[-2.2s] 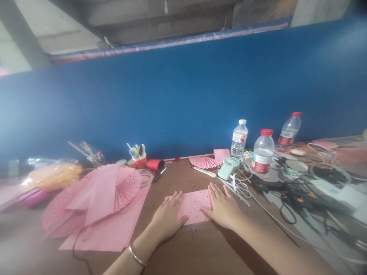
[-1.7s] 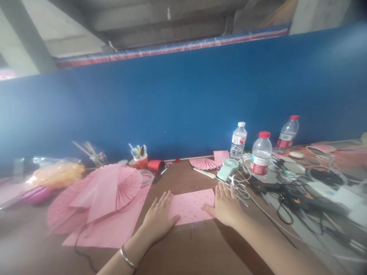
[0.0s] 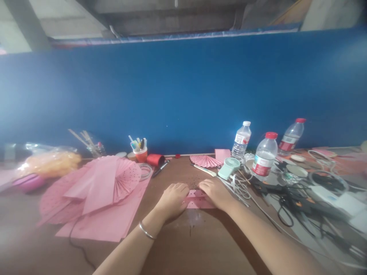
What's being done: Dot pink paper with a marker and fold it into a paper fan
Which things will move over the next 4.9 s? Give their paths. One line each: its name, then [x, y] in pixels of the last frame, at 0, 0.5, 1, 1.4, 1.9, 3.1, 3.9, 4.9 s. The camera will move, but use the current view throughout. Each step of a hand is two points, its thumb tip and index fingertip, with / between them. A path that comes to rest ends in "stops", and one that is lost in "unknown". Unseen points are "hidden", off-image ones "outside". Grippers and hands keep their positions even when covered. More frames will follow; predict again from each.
pink dotted paper sheet: [194, 199] [193, 197] [191, 193] [190, 190] [190, 196] [192, 194] stops
right hand: [200, 193]/[201, 192] [198, 198]/[197, 187] [197, 199]/[197, 193] [197, 200]/[195, 196] [197, 200]/[194, 199] [207, 192]/[203, 191] [208, 193]/[204, 191] [208, 191]/[205, 194]

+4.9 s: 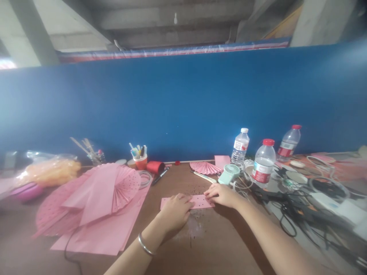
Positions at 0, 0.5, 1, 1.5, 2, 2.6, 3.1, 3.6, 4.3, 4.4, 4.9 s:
left hand: [190, 211]/[196, 206] [191, 210]/[197, 204] [183, 205]/[185, 201] [178, 208]/[169, 195] [181, 212]/[177, 197] [182, 209]/[174, 194] [182, 209]/[177, 194] [182, 206]/[182, 192] [178, 200]/[181, 195] [178, 199]/[181, 197] [185, 203]/[184, 206]
right hand: [209, 199]/[206, 202] [194, 200]/[194, 199] [196, 202]/[193, 200] [196, 201]/[194, 198] [187, 216]/[180, 199] [204, 212]/[205, 193] [194, 207]/[196, 190] [200, 197]/[201, 183] [201, 199]/[193, 191] [201, 199]/[194, 195] [196, 203]/[194, 205]

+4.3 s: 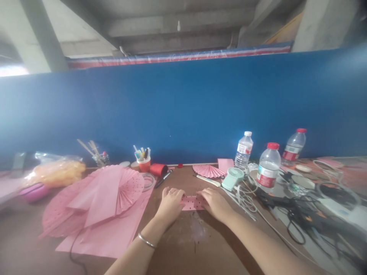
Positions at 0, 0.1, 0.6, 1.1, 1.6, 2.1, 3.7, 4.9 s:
left hand: [182, 203]/[185, 198] [182, 202]/[184, 200] [189, 206]/[187, 209] [189, 210]/[192, 210] [186, 208]/[193, 213] [188, 211]/[191, 214] [193, 212]/[198, 210] [188, 219]/[199, 210]
right hand: [205, 202]/[197, 194] [205, 203]/[198, 198] [200, 206]/[197, 209] [201, 206]/[197, 208] [200, 208]/[199, 209] [200, 208]/[200, 211] [210, 209]/[208, 204] [213, 206]/[214, 206]

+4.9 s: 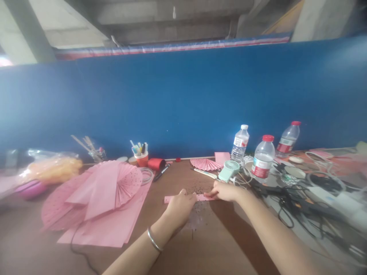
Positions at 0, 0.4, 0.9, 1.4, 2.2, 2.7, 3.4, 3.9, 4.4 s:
left hand: [185, 209]/[196, 201] [185, 208]/[195, 201] [191, 208]/[196, 203] [186, 209]/[175, 194] [189, 196]/[189, 200] unknown
right hand: [209, 196]/[210, 196] [220, 194]/[220, 196] [198, 178]/[204, 189] [197, 180]/[203, 192] [194, 194]/[192, 195] [193, 196]/[191, 199] [195, 196]/[196, 201] [193, 194]/[192, 195] [196, 195]/[191, 194]

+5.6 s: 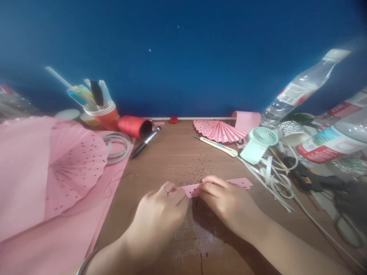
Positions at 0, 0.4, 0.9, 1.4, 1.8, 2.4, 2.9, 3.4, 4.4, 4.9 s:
pink dotted paper sheet: [194, 190] [193, 190] [193, 189] [194, 187] [197, 189] [204, 185] [194, 188] stops
left hand: [174, 201]/[178, 209] [173, 211]/[186, 202] [174, 219]/[185, 194] [171, 202]/[179, 199] [169, 203]/[177, 205] [174, 193]/[187, 186] [183, 193]/[185, 195] [180, 197]/[180, 201] [183, 192]/[183, 196] [181, 194]/[182, 196]
right hand: [204, 198]/[199, 200] [205, 200]/[195, 200] [198, 204]/[184, 190] [197, 204]/[183, 193] [215, 190]/[222, 191] [237, 178]/[229, 176] [206, 196]/[200, 194] [207, 195]/[202, 195] [206, 194]/[197, 191] [205, 195]/[197, 192]

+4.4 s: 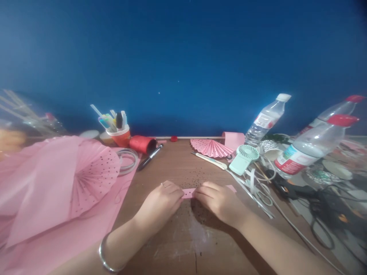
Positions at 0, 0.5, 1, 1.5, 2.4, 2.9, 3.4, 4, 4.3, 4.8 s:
left hand: [182, 197]/[182, 202] [181, 199]/[181, 203] [181, 200]/[182, 202] [180, 200]/[181, 203] [178, 202]/[180, 204] [176, 201]/[179, 204] [178, 203]/[181, 204] [175, 208]/[186, 201] [173, 214]/[183, 198] [170, 219]/[182, 199]
right hand: [201, 199]/[193, 198] [200, 200]/[194, 198] [200, 199]/[197, 201] [199, 198]/[197, 201] [198, 200]/[192, 198] [198, 200]/[191, 199] [198, 200]/[192, 199] [199, 199]/[188, 194] stops

